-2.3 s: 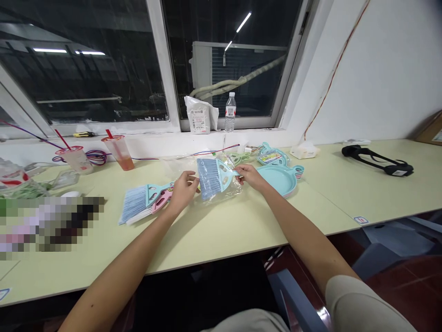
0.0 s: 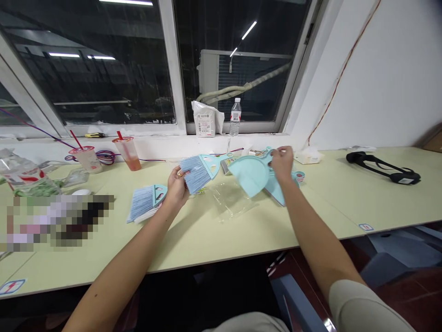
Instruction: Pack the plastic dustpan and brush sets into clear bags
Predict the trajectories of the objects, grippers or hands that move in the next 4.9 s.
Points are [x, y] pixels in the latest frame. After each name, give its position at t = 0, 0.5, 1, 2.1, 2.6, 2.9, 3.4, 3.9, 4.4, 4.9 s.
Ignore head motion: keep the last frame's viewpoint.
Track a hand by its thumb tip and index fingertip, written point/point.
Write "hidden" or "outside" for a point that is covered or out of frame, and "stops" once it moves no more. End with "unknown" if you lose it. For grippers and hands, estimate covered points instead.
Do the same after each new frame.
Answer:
teal brush with blue bristles: [205, 169] [216, 181] [216, 184] [214, 207] [211, 206] [216, 203] [240, 173] [232, 180] [234, 176] [224, 180]
teal dustpan: hidden [217, 188] [216, 189] [214, 215] [210, 216] [216, 210] [238, 176] [231, 184] [233, 179] [222, 184]
yellow and white label card: hidden hidden hidden hidden hidden hidden [205, 190] [207, 190] [212, 186] [219, 180]
left hand: [192, 172]/[185, 167] [202, 181]/[195, 174] [202, 184]/[201, 177] [215, 198]/[211, 201] [214, 195]/[201, 200] [215, 189]/[205, 195] [202, 189]/[203, 188] [200, 193]/[204, 190] [206, 184]/[212, 180] [220, 191]/[224, 190]

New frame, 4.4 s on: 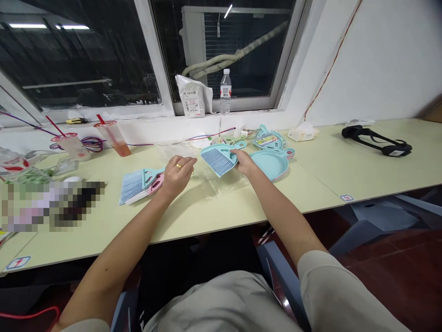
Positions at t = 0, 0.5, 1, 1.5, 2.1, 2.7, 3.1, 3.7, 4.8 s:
teal brush with blue bristles: [222, 157] [212, 161] [210, 166] [211, 159] [211, 163] [210, 162] [208, 159] [199, 157] [197, 157]
teal dustpan: [220, 160] [208, 164] [207, 169] [208, 163] [207, 166] [206, 164] [204, 162] [195, 160] [193, 159]
clear plastic bag: [222, 184] [222, 184] [222, 184] [222, 184] [222, 184] [222, 184] [222, 184] [226, 178] [231, 148]
yellow and white label card: [199, 167] [204, 160] [199, 158] [201, 158] [202, 166] [203, 164] [200, 160] [191, 160] [190, 159]
left hand: [191, 165]/[197, 161] [205, 171]/[210, 171] [192, 165]/[197, 162] [204, 173]/[207, 170] [200, 170]/[201, 163] [199, 170]/[201, 164] [189, 162]/[190, 163] [183, 162]/[183, 162] [182, 162]/[179, 164]
right hand: [230, 152]/[229, 150] [215, 154]/[209, 155] [216, 158]/[213, 158] [218, 154]/[213, 154] [216, 156]/[212, 156] [217, 156]/[213, 156] [216, 155]/[213, 154] [226, 156]/[230, 158] [240, 146]/[243, 147]

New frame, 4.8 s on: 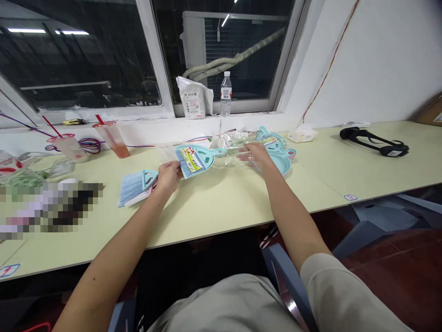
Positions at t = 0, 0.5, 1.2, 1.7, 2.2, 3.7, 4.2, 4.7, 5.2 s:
teal brush with blue bristles: [198, 158] [198, 157] [198, 158] [205, 159] [207, 159] [206, 161] [206, 161] [207, 161] [209, 167]
teal dustpan: [195, 160] [194, 159] [194, 160] [200, 161] [203, 160] [203, 163] [201, 162] [202, 162] [206, 169]
clear plastic bag: [233, 148] [234, 146] [232, 152] [222, 161] [218, 162] [214, 164] [212, 163] [210, 163] [209, 168]
yellow and white label card: [191, 160] [189, 159] [190, 160] [196, 161] [198, 160] [196, 162] [197, 161] [198, 161] [203, 169]
left hand: [183, 163]/[180, 164] [182, 161]/[180, 163] [182, 162]/[180, 163] [187, 164]/[187, 164] [189, 164]/[190, 164] [201, 171]/[196, 162] [202, 169]/[194, 161] [189, 165]/[192, 161] [185, 162]/[188, 161]
right hand: [241, 147]/[244, 147] [245, 145]/[252, 143] [239, 151]/[238, 145] [227, 153]/[222, 152] [224, 154]/[220, 154] [224, 152]/[219, 156] [226, 150]/[218, 157] [226, 149]/[230, 158] [226, 146]/[230, 154]

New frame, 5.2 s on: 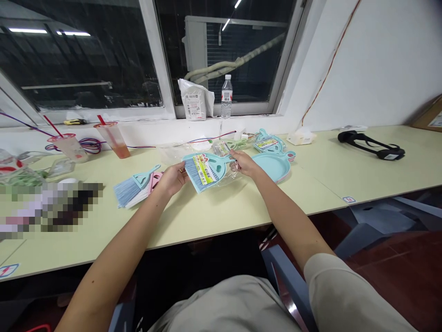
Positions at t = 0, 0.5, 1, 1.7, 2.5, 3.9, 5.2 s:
teal brush with blue bristles: [210, 168] [212, 165] [214, 162] [214, 159] [212, 158] [225, 191] [220, 192]
teal dustpan: [207, 171] [208, 168] [210, 165] [209, 162] [208, 161] [222, 190] [218, 191]
clear plastic bag: [211, 169] [211, 167] [211, 165] [210, 162] [208, 162] [222, 192] [220, 193]
yellow and white label card: [204, 170] [205, 166] [207, 163] [205, 160] [204, 159] [220, 185] [217, 186]
left hand: [186, 163]/[189, 162] [193, 167]/[194, 166] [188, 165]/[179, 159] [201, 172]/[198, 166] [187, 168]/[187, 163] [206, 180]/[206, 183] [205, 179]/[198, 182]
right hand: [227, 148]/[231, 156] [230, 145]/[235, 153] [233, 145]/[240, 153] [233, 143]/[239, 153] [231, 145]/[237, 153] [223, 171]/[222, 164] [220, 171]/[222, 166]

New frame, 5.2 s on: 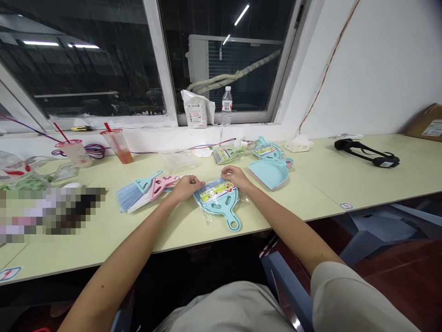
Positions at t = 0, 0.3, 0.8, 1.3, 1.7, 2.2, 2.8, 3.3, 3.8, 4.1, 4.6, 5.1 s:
teal brush with blue bristles: [220, 197] [222, 196] [219, 195] [218, 194] [219, 195] [220, 200] [221, 196] [222, 196] [219, 193] [223, 195] [231, 148] [226, 152]
teal dustpan: [218, 196] [221, 195] [218, 194] [216, 193] [217, 195] [218, 201] [219, 197] [221, 196] [217, 193] [220, 197] [228, 151] [224, 154]
clear plastic bag: [220, 198] [222, 197] [219, 197] [217, 196] [218, 197] [218, 203] [220, 199] [221, 198] [218, 195] [222, 197] [229, 151] [225, 154]
yellow and white label card: [217, 192] [219, 190] [217, 190] [216, 190] [215, 190] [216, 190] [217, 190] [219, 190] [215, 188] [216, 196] [225, 149] [221, 152]
left hand: [206, 185]/[199, 188] [202, 185]/[199, 186] [198, 185]/[205, 184] [195, 189]/[205, 193] [195, 191]/[200, 194] [212, 192]/[209, 193] [208, 191]/[205, 196] [200, 184]/[200, 190] [204, 186]/[208, 189] [207, 186]/[210, 189] [189, 171]/[191, 176] [193, 175]/[195, 179]
right hand: [220, 177]/[222, 172] [224, 175]/[226, 172] [229, 181]/[226, 181] [231, 180]/[227, 184] [229, 179]/[222, 178] [217, 186]/[211, 188] [220, 180]/[222, 182] [226, 170]/[229, 176] [234, 205]/[233, 206] [241, 188]/[237, 188] [247, 151]/[242, 149] [240, 151]/[238, 148]

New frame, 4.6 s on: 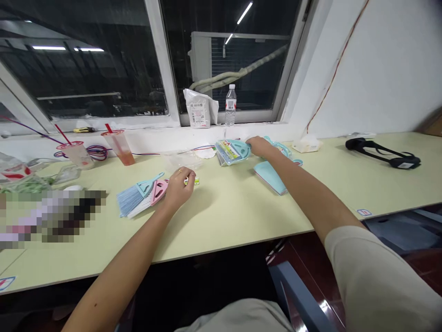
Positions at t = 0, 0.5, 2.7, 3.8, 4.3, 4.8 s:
teal brush with blue bristles: [138, 191] [138, 191] [160, 169] [218, 183] [214, 185] [217, 183]
teal dustpan: [270, 176] [270, 176] [282, 173] [219, 194] stops
left hand: [191, 174]/[194, 179] [196, 177]/[198, 182] [171, 175]/[183, 158] [219, 168]/[216, 157] [210, 174]/[212, 173] [208, 173]/[212, 168]
right hand: [252, 151]/[247, 149] [245, 151]/[242, 148] [310, 155]/[306, 153] [221, 178]/[216, 161] [219, 176]/[217, 165] [221, 168]/[219, 171]

